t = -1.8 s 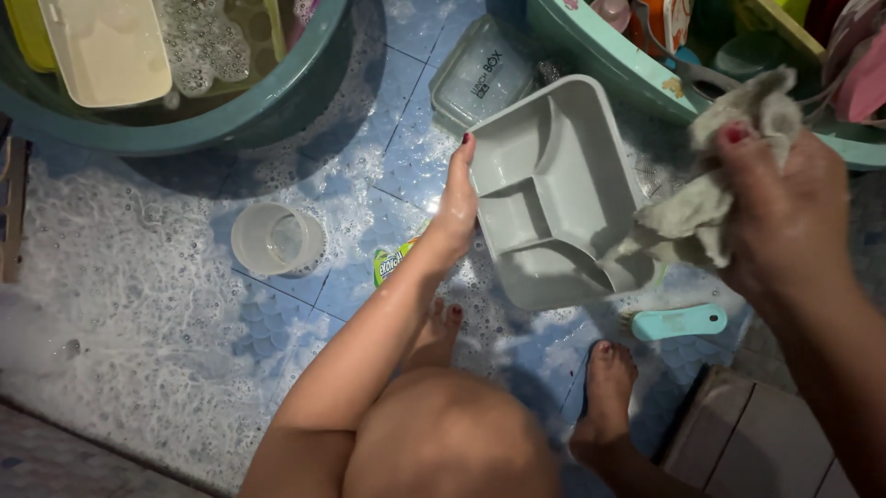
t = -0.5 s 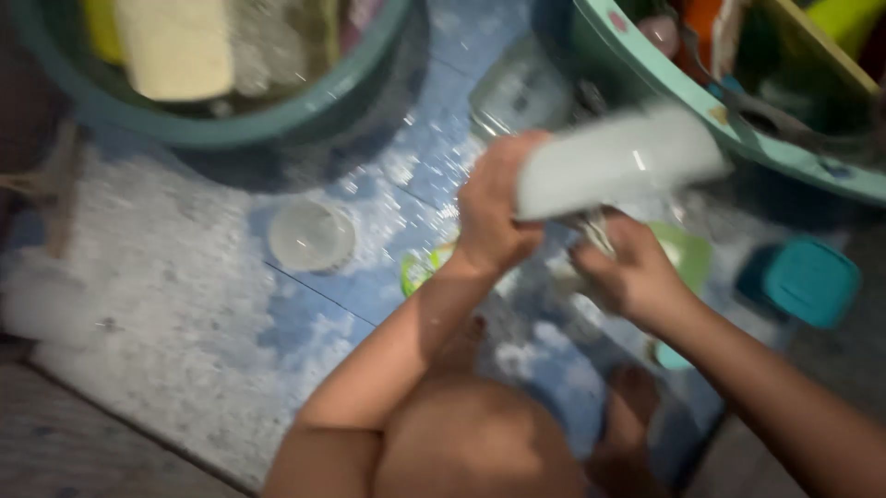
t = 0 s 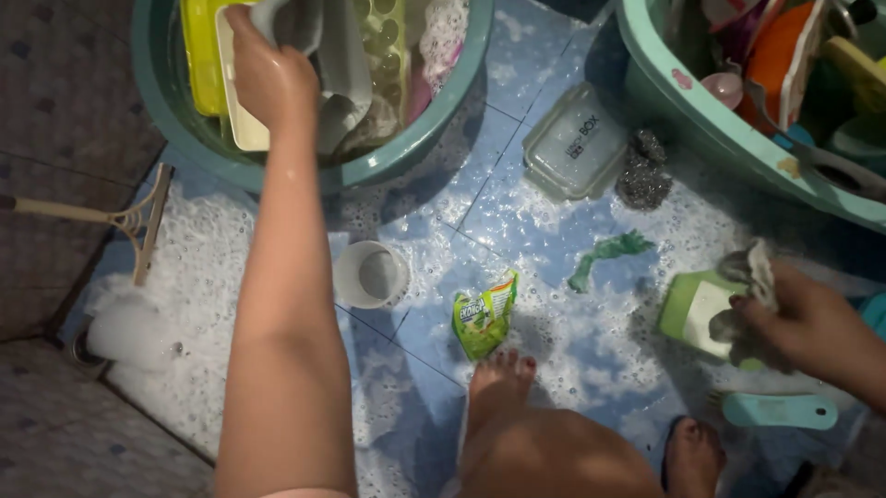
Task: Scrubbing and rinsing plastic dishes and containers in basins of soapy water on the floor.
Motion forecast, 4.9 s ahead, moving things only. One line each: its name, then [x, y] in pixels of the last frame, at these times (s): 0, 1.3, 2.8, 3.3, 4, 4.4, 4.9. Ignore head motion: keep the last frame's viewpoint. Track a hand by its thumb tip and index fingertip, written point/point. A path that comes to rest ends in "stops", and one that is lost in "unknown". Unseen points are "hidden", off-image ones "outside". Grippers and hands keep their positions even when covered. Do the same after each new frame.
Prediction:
gray divided lunch tray: [321, 62] [353, 96] [471, 25] [357, 22] outside [410, 11] [418, 44]
whitish dishcloth: [752, 277] [699, 286] [699, 286] [699, 286] hidden hidden [703, 313]
green scouring pad: [606, 255] [606, 255] hidden [601, 341] [732, 292] [721, 296] [709, 301]
left hand: [277, 50]/[240, 4] [311, 115]/[304, 90] [454, 122]/[421, 44] [315, 84]/[288, 30] [348, 13]/[384, 19] [370, 33]/[361, 43] [364, 109]/[353, 48]
right hand: [738, 304]/[751, 290] [412, 132]/[409, 54] [593, 239]/[628, 219] [594, 349]/[623, 329] [730, 292]/[748, 288] [655, 244]/[669, 235] [725, 316]/[733, 312]

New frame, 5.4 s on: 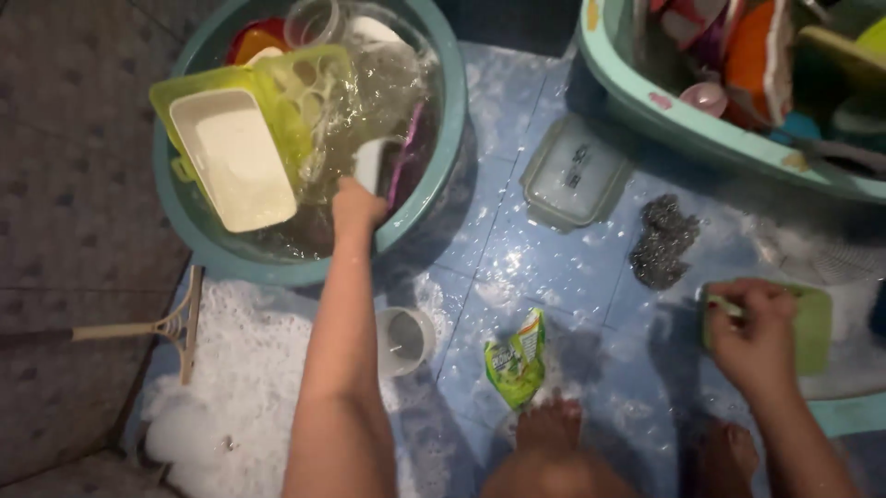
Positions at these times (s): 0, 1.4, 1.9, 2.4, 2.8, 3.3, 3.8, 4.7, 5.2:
gray divided lunch tray: [375, 166] [558, 170] [601, 193] [688, 166] [734, 167] [700, 192] [643, 196] [623, 218] [587, 201]
whitish dishcloth: [725, 307] hidden [794, 348] stops
left hand: [380, 196]/[347, 185] [543, 257]/[551, 239] [534, 266]/[531, 265] [572, 201]/[582, 185] [646, 220]/[629, 189] [625, 258]/[618, 220] [600, 255]/[600, 242] [585, 268]/[600, 269] [622, 262]/[601, 234]
right hand: [716, 305]/[718, 297] [642, 145]/[632, 145] [713, 143]/[649, 179] [779, 204]/[770, 132] [795, 211]/[786, 145] [817, 173]/[733, 187] [681, 212]/[665, 220] [710, 187]/[670, 205] [689, 195]/[660, 223]

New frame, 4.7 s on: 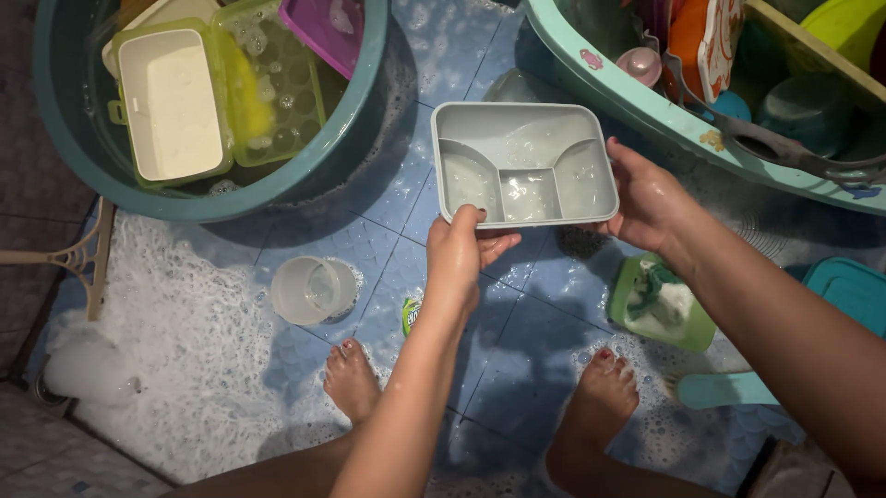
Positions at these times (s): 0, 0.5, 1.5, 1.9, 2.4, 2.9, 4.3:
gray divided lunch tray: [525, 165] [492, 144] [512, 177] [571, 198] [585, 203] [593, 208] [565, 184]
whitish dishcloth: [671, 304] [671, 304] [751, 274] [720, 243] [743, 246] [645, 248] [631, 267]
left hand: [477, 210]/[497, 215] [508, 203]/[498, 177] [510, 220]/[522, 209] [580, 245]/[559, 222] [611, 255]/[571, 225] [615, 280]/[576, 241] [502, 226]/[562, 217]
right hand: [612, 141]/[577, 158] [595, 149]/[566, 177] [785, 268]/[755, 270] [734, 250]/[739, 236] [764, 249]/[779, 240] [635, 293]/[621, 255] [625, 280]/[625, 271]

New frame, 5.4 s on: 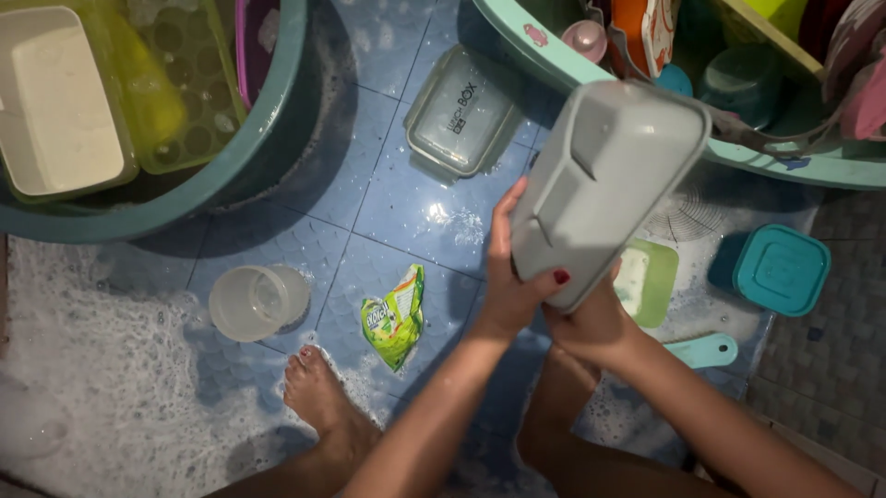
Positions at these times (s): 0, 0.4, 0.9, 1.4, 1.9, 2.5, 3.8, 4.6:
gray divided lunch tray: [606, 187] [591, 178] [542, 153] [561, 129] [534, 169] [298, 113] [127, 38] [178, 8]
whitish dishcloth: hidden hidden [591, 262] [627, 257] [592, 260] [572, 262] [567, 250] [552, 247]
left hand: [563, 275]/[520, 182] [575, 276]/[487, 184] [522, 244]/[479, 171] [480, 227]/[546, 192] [497, 252]/[495, 183] [299, 242]/[328, 136] [217, 113]/[92, 46] [184, 107]/[197, 88]
right hand: [548, 305]/[532, 277] [538, 289]/[530, 266] [624, 256]/[629, 250] [686, 249]/[685, 239] [540, 295]/[517, 264] [616, 264]/[616, 240] [622, 284]/[624, 255] [579, 258]/[580, 235]

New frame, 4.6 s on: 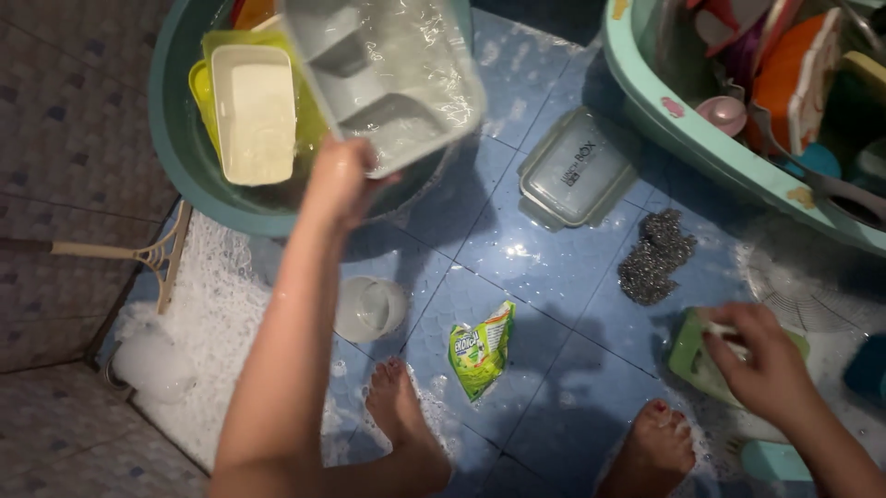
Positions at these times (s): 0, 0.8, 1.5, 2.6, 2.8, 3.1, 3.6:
gray divided lunch tray: [383, 76] [658, 214] [700, 210] [697, 246] [747, 328] [581, 186] [621, 207]
whitish dishcloth: [723, 339] outside outside hidden hidden [776, 361] [749, 359]
left hand: [369, 153]/[379, 137] [617, 303]/[609, 266] [587, 266]/[630, 259] [664, 273]/[664, 257] [714, 312]/[698, 277] [599, 244]/[612, 229] [634, 271]/[668, 268]
right hand: [709, 341]/[713, 316] [721, 292]/[717, 311] [774, 311]/[776, 254] [745, 307]/[704, 309] [692, 305]/[677, 281] [751, 319]/[756, 328] [716, 345]/[724, 341]

